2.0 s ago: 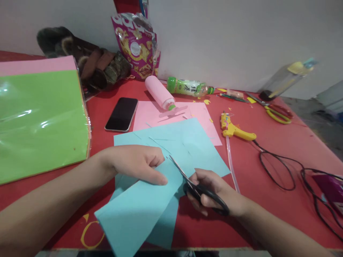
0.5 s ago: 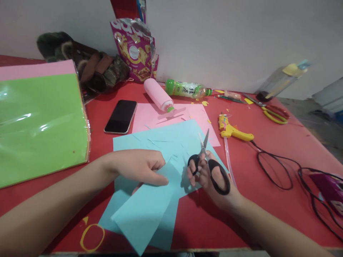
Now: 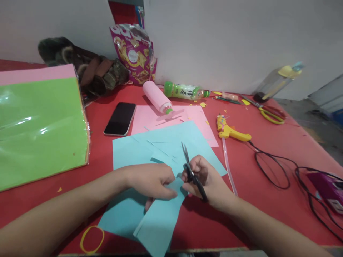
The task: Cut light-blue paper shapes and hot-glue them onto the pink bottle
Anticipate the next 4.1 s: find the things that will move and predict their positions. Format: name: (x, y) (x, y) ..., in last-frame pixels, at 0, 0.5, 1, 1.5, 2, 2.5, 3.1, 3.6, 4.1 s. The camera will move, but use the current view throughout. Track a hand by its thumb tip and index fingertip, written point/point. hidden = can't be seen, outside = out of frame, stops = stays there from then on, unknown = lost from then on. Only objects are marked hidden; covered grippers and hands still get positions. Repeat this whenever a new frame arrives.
black-handled scissors: (191, 171) (202, 161) (230, 133) (219, 119) (213, 138) (210, 141) (200, 151) (202, 149) (201, 148)
folded light-blue paper piece: (161, 216) (175, 187) (183, 153) (178, 116) (184, 137) (180, 136) (168, 128) (172, 136) (175, 143)
left hand: (173, 194)/(155, 188) (177, 183)/(167, 185) (177, 150)/(166, 155) (192, 116)/(188, 145) (191, 137)/(174, 159) (190, 139)/(175, 156) (184, 128)/(170, 151) unknown
right hand: (180, 191)/(194, 172) (189, 173)/(205, 162) (211, 139)/(228, 137) (202, 125)/(221, 121) (199, 141)/(213, 140) (198, 143)/(210, 145) (211, 161)/(197, 157) (211, 155)/(200, 156) (210, 154)/(201, 156)

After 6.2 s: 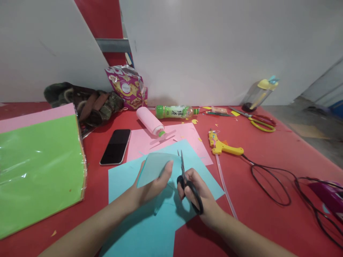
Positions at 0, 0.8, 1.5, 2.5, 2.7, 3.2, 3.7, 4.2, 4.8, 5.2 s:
black-handled scissors: (185, 180) (185, 180) (183, 180) (179, 188) stops
folded light-blue paper piece: (158, 168) (156, 165) (154, 160) (151, 159) (153, 160) (154, 162) (152, 159) stops
left hand: (172, 166)/(163, 187) (172, 160)/(163, 183) (170, 162)/(155, 183) (162, 166)/(142, 183) (162, 168)/(143, 183) (163, 170)/(144, 184) (164, 169)/(147, 182) stops
right hand: (186, 187)/(187, 185) (185, 187)/(187, 186) (184, 188)/(187, 187) (183, 198)/(184, 193) stops

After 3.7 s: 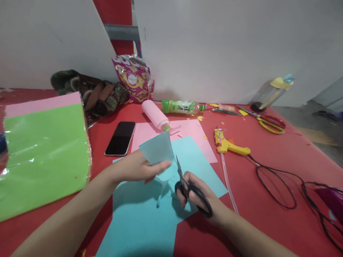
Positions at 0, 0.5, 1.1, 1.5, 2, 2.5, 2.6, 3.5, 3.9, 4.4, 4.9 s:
right hand: (190, 192)/(189, 190) (194, 193)/(189, 191) (192, 193)/(189, 191) (192, 194)/(189, 190) (193, 194)/(189, 191) (196, 194)/(188, 191) (195, 194)/(188, 192) (194, 195)/(191, 190) (194, 196)/(190, 191) (192, 197)/(191, 192) (191, 200)/(189, 192)

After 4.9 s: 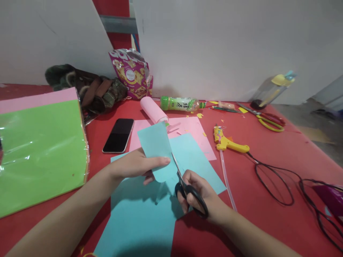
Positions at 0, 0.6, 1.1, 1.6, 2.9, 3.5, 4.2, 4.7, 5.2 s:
folded light-blue paper piece: (158, 150) (160, 152) (162, 155) (162, 155) (165, 158) stops
left hand: (170, 161)/(157, 174) (172, 162)/(159, 178) (175, 166)/(164, 180) (174, 165)/(165, 179) (178, 167)/(169, 182) (176, 166)/(162, 185) (175, 169)/(156, 183) (179, 168)/(161, 185) (179, 168)/(160, 185)

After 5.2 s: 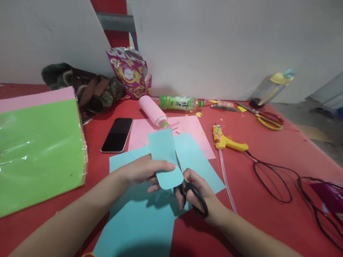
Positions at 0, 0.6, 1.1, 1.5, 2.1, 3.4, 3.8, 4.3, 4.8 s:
folded light-blue paper piece: (165, 158) (164, 158) (165, 159) (167, 162) (168, 161) (167, 161) (167, 161) (165, 160) (171, 170)
left hand: (177, 167)/(159, 184) (179, 167)/(154, 181) (178, 169)/(159, 184) (178, 172)/(174, 192) (179, 172)/(175, 189) (180, 172)/(163, 187) (177, 172)/(162, 188) (177, 170)/(168, 188) (180, 181)/(181, 201)
right hand: (190, 192)/(186, 188) (188, 194)/(187, 188) (189, 195)/(186, 188) (192, 193)/(186, 186) (189, 192)/(185, 186) (186, 197)/(185, 188) (186, 196)/(185, 186) (192, 193)/(184, 185) (191, 187)/(185, 181)

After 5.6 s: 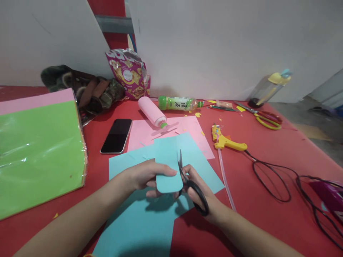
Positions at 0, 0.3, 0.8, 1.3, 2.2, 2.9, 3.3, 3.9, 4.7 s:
black-handled scissors: (185, 181) (183, 177) (194, 166) (197, 166) (182, 181) (184, 180) (187, 180) stops
folded light-blue paper piece: (168, 163) (150, 142) (173, 163) (174, 161) (156, 153) (167, 174) (172, 181) stops
left hand: (178, 175)/(167, 192) (167, 144)/(153, 159) (182, 167)/(180, 176) (174, 150)/(169, 168) (158, 139)/(145, 149) (173, 155)/(160, 166) (177, 161)/(168, 174) (179, 161)/(172, 173) (180, 161)/(176, 172)
right hand: (190, 188)/(184, 180) (182, 178)/(185, 176) (180, 176)/(196, 168) (183, 173)/(198, 168) (184, 190)/(186, 185) (184, 188)/(186, 183) (187, 187)/(188, 183) (185, 186)/(188, 184) (189, 189)/(189, 186)

